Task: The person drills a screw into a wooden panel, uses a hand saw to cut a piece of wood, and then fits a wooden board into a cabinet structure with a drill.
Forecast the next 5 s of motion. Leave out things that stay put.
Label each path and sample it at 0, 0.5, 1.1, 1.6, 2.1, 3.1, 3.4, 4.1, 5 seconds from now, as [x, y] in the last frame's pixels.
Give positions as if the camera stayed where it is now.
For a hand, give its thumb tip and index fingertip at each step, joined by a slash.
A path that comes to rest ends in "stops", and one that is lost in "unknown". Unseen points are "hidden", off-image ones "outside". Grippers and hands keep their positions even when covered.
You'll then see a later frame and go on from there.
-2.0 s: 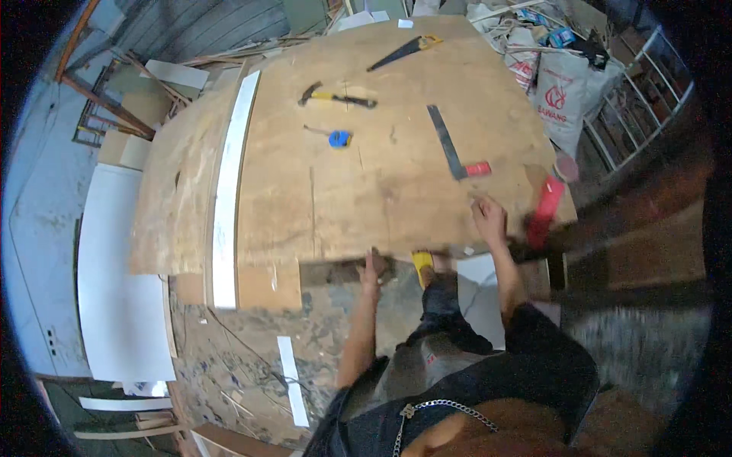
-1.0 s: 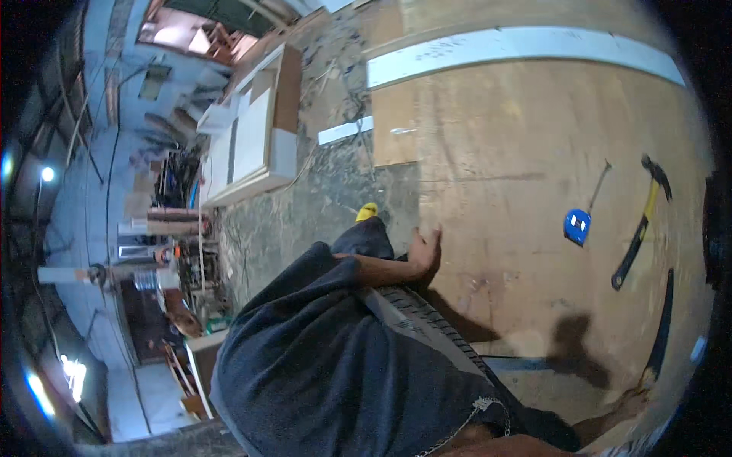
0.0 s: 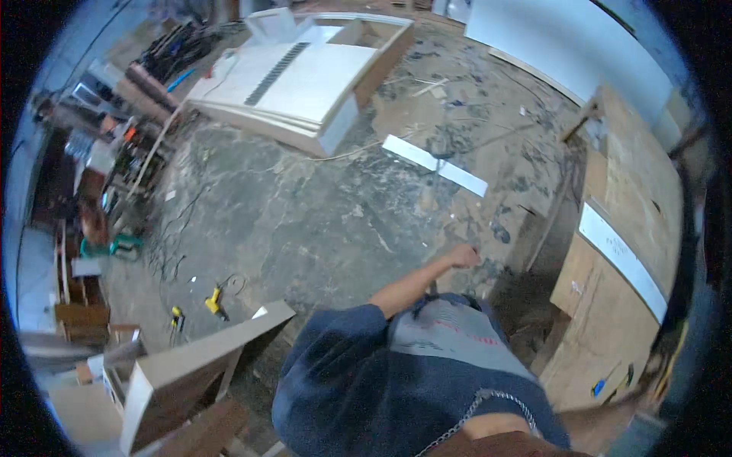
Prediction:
hand saw with yellow handle: [672, 360] [539, 69] [427, 27] [438, 46] [445, 59] [462, 21] [465, 13] hidden outside
left hand: [476, 257]/[475, 252] [346, 180]/[343, 178] [253, 235]/[259, 239] [345, 55]/[346, 57] [331, 87]/[331, 94] [390, 26]/[388, 31] [397, 19]/[395, 24] [366, 7]/[365, 13] [333, 4]/[335, 6]
right hand: [663, 355]/[671, 355] [571, 129]/[580, 121] [424, 41]/[429, 46] [419, 143]/[427, 150] [446, 73]/[454, 80] [476, 60]/[481, 67] [470, 20]/[476, 24] [427, 2]/[430, 4] outside

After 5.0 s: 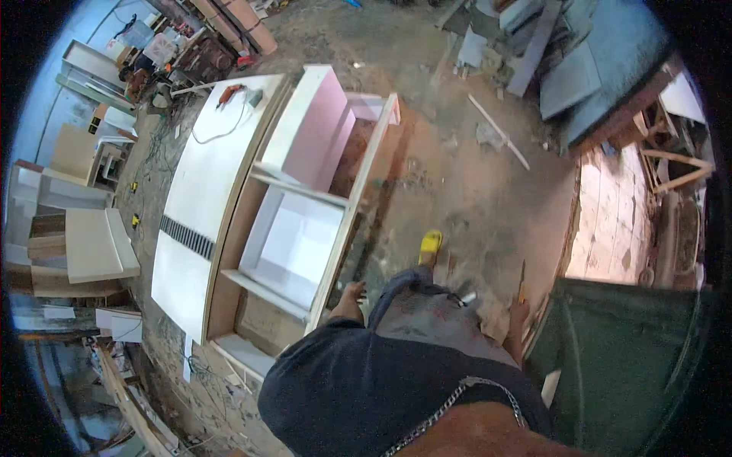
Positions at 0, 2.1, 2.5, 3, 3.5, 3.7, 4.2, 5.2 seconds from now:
hand saw with yellow handle: [523, 283] [371, 21] [316, 11] [261, 24] [213, 43] [206, 51] [208, 78] [213, 93]
left hand: [363, 278]/[365, 281] [322, 82]/[326, 87] [285, 76]/[288, 83] [258, 75]/[264, 80] [225, 79]/[227, 85] [221, 88]/[219, 97] [243, 99]/[250, 99] [257, 95]/[262, 96]
right hand: [516, 294]/[517, 297] [364, 19]/[370, 22] [317, 9]/[320, 10] [293, 27]/[300, 26] [214, 37]/[217, 36] [208, 42]/[210, 41] [208, 75]/[211, 75] [213, 96]/[215, 93]

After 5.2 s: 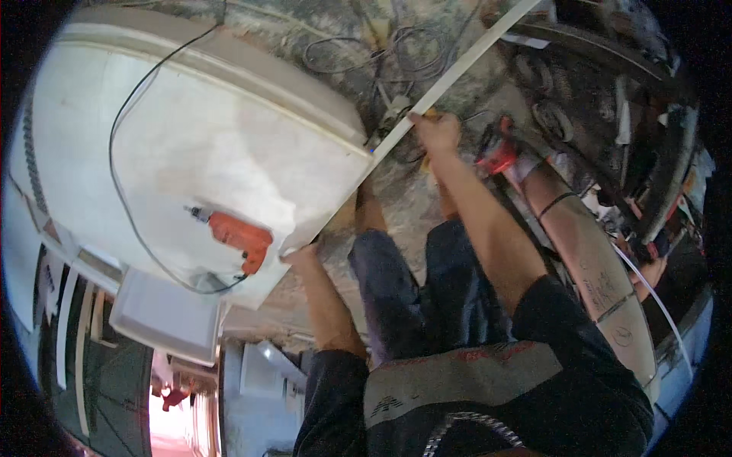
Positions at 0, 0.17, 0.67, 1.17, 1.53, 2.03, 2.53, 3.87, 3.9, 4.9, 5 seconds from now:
hand saw with yellow handle: [426, 118] [406, 121] [421, 109] [439, 72] [434, 83] [452, 112] [549, 201] [415, 129] [402, 128] [383, 121] [376, 120]
long thin pale wood strip: [463, 63] [476, 45] [511, 16] [496, 6] [466, 32] outside stops
left hand: [276, 252]/[290, 236] [267, 255]/[280, 240] [278, 233]/[290, 220] [284, 229]/[290, 218] [281, 230]/[293, 219] [382, 154]/[359, 127] [370, 115]/[361, 120] [370, 176]/[383, 167] [366, 175]/[383, 164] [350, 158]/[379, 148] [353, 156]/[382, 148]
right hand: [409, 116]/[418, 123] [396, 125]/[412, 132] [408, 104]/[416, 107] [417, 85]/[424, 89] [414, 84]/[425, 85] [465, 116]/[460, 116] [548, 224]/[548, 212] [489, 184]/[492, 173] [464, 163]/[470, 156] [393, 138]/[404, 148] [387, 137]/[398, 144]

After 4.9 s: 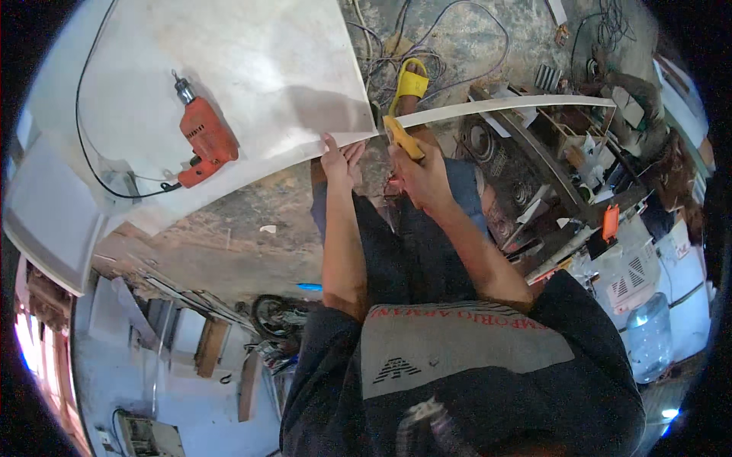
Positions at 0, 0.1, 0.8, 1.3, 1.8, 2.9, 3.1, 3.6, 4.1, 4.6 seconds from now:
hand saw with yellow handle: [392, 129] [386, 124] [386, 128] [385, 111] [382, 121] [387, 116] [388, 126] [387, 109] [384, 126] [390, 137]
left hand: [323, 132]/[344, 135] [326, 132]/[346, 136] [336, 131]/[351, 134] [337, 133]/[348, 130] [337, 134]/[349, 131] [336, 132]/[349, 129] [339, 132]/[348, 128] [343, 131]/[351, 129] [338, 135]/[347, 130] [339, 136]/[347, 133]
right hand: [393, 145]/[393, 154] [388, 141]/[389, 149] [388, 148]/[390, 156] [386, 132]/[389, 139] [387, 142]/[391, 149] [391, 138]/[392, 147] [391, 142]/[392, 150] [389, 130]/[391, 138] [392, 148]/[394, 153] [391, 161]/[392, 163]

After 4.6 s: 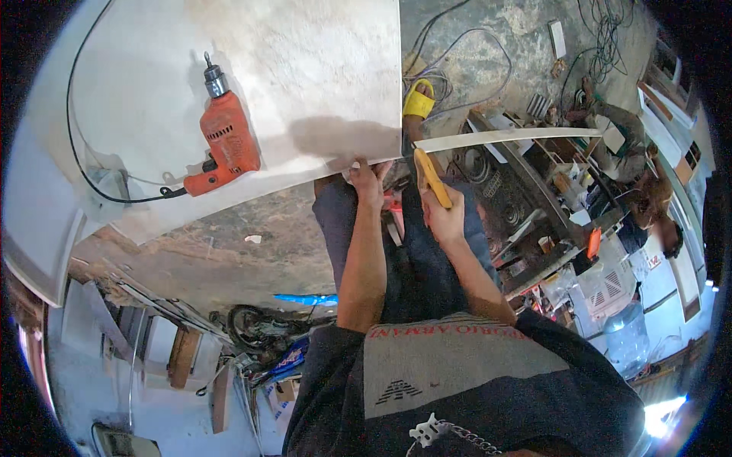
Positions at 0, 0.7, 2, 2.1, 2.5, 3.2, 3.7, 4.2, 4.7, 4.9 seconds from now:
hand saw with yellow handle: [421, 160] [419, 149] [419, 166] [422, 170] [477, 148] [566, 168] [569, 171] [567, 141] [617, 201] [650, 249]
long thin pale wood strip: [507, 135] [507, 135] [507, 135] [507, 135] [507, 135] [507, 135] [507, 135] [517, 99] [583, 154] [599, 105]
left hand: [357, 149]/[362, 146] [361, 149]/[366, 144] [355, 147]/[362, 144] [358, 147]/[365, 142] [349, 152]/[364, 148] [355, 158]/[366, 147] [391, 163]/[387, 160] [396, 134]/[390, 117] [413, 214]/[411, 199] [378, 251]/[370, 243]
right hand: [421, 184]/[420, 185] [418, 173]/[419, 178] [415, 186]/[414, 189] [417, 189]/[417, 192] [456, 191]/[453, 195] [508, 199]/[504, 199] [509, 197]/[505, 198] [519, 188]/[518, 181] [574, 237]/[571, 227] [593, 262]/[589, 257]

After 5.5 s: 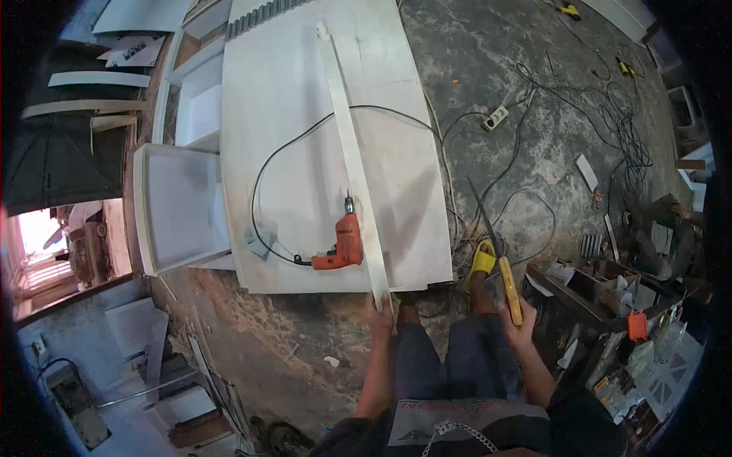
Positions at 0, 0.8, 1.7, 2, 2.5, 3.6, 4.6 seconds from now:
hand saw with yellow handle: [496, 251] [413, 196] stops
long thin pale wood strip: [353, 160] [370, 136] stops
left hand: [388, 289]/[381, 285] [383, 291]/[369, 276] [387, 256]/[376, 231] [406, 271]/[391, 252] [405, 307]/[394, 294] [282, 318]/[283, 314] [251, 284]/[237, 250]
right hand: [501, 300]/[507, 301] [429, 254]/[423, 241] [478, 371]/[483, 368] [467, 401]/[468, 397] [539, 337]/[537, 335] [446, 397]/[450, 394] [295, 280]/[320, 282]

